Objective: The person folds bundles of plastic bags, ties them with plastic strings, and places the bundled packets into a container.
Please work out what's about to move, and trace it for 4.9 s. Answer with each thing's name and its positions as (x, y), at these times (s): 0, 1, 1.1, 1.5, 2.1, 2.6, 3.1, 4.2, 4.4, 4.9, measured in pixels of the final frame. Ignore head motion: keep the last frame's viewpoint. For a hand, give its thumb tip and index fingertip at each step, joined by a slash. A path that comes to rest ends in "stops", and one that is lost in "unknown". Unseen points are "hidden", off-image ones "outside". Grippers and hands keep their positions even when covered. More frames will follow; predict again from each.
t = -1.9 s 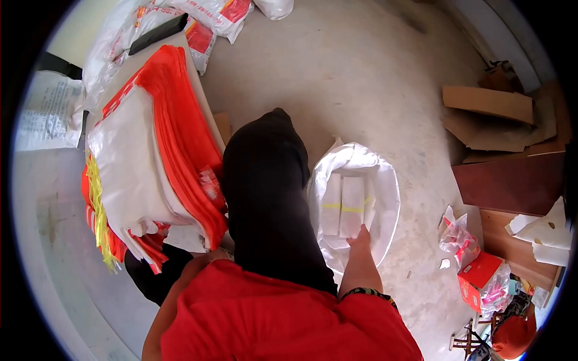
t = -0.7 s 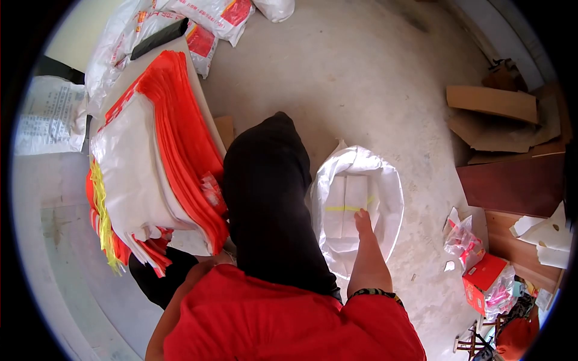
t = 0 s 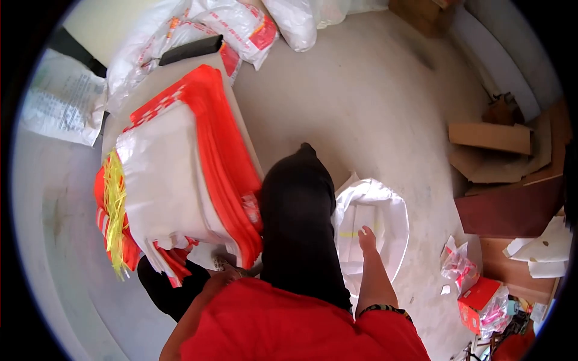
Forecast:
left hand: (230, 283)/(235, 283) (231, 272)/(235, 272) (228, 270)/(235, 271) (238, 275)/(239, 271) (238, 277)/(238, 269) (207, 290)/(213, 283) (146, 239)/(132, 220) stops
right hand: (357, 230)/(362, 226) (267, 202)/(265, 188) (273, 202)/(272, 188) (289, 203)/(289, 188) (282, 199)/(280, 187) (264, 194)/(261, 184) (258, 196)/(254, 185) (247, 191)/(242, 184) (191, 245)/(181, 245) (162, 236)/(156, 233)

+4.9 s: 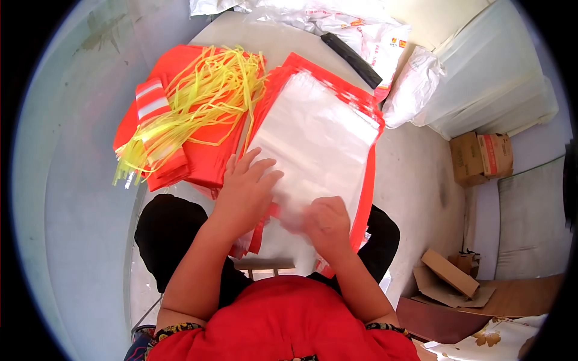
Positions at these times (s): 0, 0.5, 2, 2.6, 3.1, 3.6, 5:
batch of translucent white plastic bags: (314, 149) (314, 150) (301, 158) (301, 159) (301, 158) (305, 159) (316, 160)
left hand: (266, 195)/(277, 174) (277, 195)/(288, 175) (283, 233)/(293, 223) (287, 226)/(303, 214) (289, 224)/(305, 212) (286, 222)/(306, 212) (295, 218)/(315, 207)
right hand: (305, 216)/(304, 210) (321, 207)/(322, 203) (305, 171)/(306, 145) (312, 161)/(314, 135) (320, 145)/(322, 122) (340, 178)/(344, 157) (330, 251)/(332, 227)

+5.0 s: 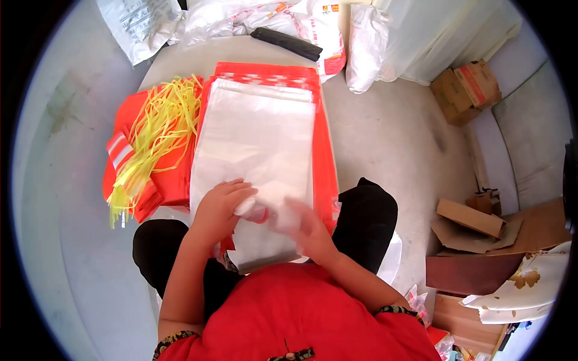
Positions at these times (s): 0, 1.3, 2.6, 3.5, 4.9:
left hand: (241, 207)/(254, 192) (196, 203)/(189, 188) (210, 214)/(187, 187) (201, 227)/(184, 199) (184, 221)/(188, 218)
right hand: (289, 230)/(285, 206) (267, 183)/(253, 169) (257, 179)/(249, 170) stops

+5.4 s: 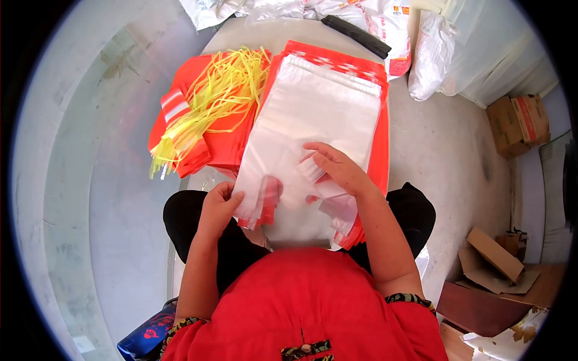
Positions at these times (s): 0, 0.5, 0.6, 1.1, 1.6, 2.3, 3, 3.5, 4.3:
batch of translucent white plastic bags: (312, 132) (313, 129) (313, 129) (318, 125) (322, 122) (317, 126) stops
left hand: (242, 193)/(240, 188) (246, 182)/(242, 161) (248, 181)/(246, 158) (280, 169)/(282, 142) (301, 161)/(297, 137) (289, 180)/(304, 165) (283, 199)/(296, 176) (290, 188)/(299, 175) (292, 179)/(301, 169)
right hand: (314, 155)/(303, 149) (308, 151)/(298, 145) (306, 149)/(297, 144) (296, 145)/(288, 138) (300, 144)/(291, 136) (316, 199)/(309, 184) (305, 193)/(308, 188) (313, 179)/(315, 178) (313, 187)/(312, 168)

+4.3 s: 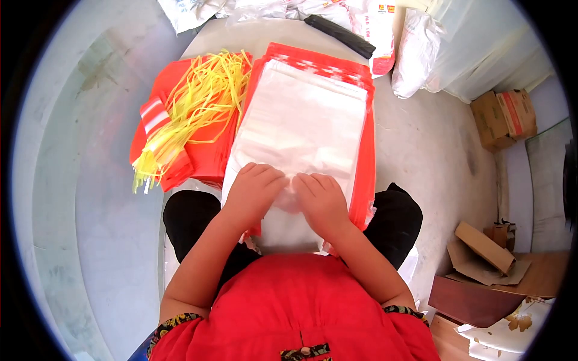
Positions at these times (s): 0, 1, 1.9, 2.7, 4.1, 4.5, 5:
batch of translucent white plastic bags: (301, 134) (302, 140) (305, 145) (306, 145) stops
left hand: (277, 191)/(285, 180) (240, 183)/(241, 163) (277, 192)/(282, 173) (281, 202)/(280, 183) (268, 196)/(262, 179) (276, 196)/(277, 178) (276, 200)/(279, 176)
right hand: (299, 198)/(296, 180) (328, 189)/(320, 175) (318, 205)/(312, 195) stops

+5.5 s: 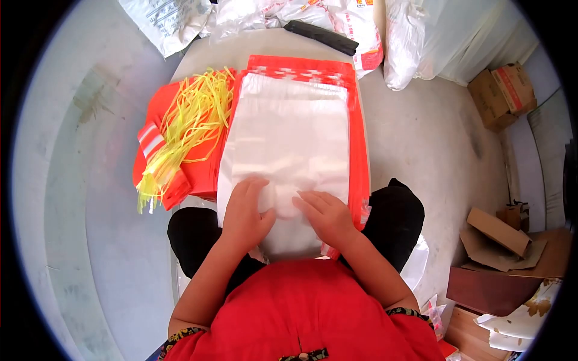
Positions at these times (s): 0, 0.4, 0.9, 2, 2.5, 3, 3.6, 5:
left hand: (268, 208)/(264, 181) (266, 200)/(262, 176) (266, 198)/(265, 180) (281, 189)/(285, 184) (286, 185)/(282, 189) (291, 194)/(292, 190) (269, 207)/(274, 193) (248, 183)/(246, 161)
right hand: (308, 211)/(296, 198) (309, 210)/(298, 199) (308, 212)/(297, 199) (308, 213)/(298, 200) (308, 213)/(297, 200) (307, 208)/(297, 198) (312, 197)/(302, 188) (342, 172)/(343, 163)

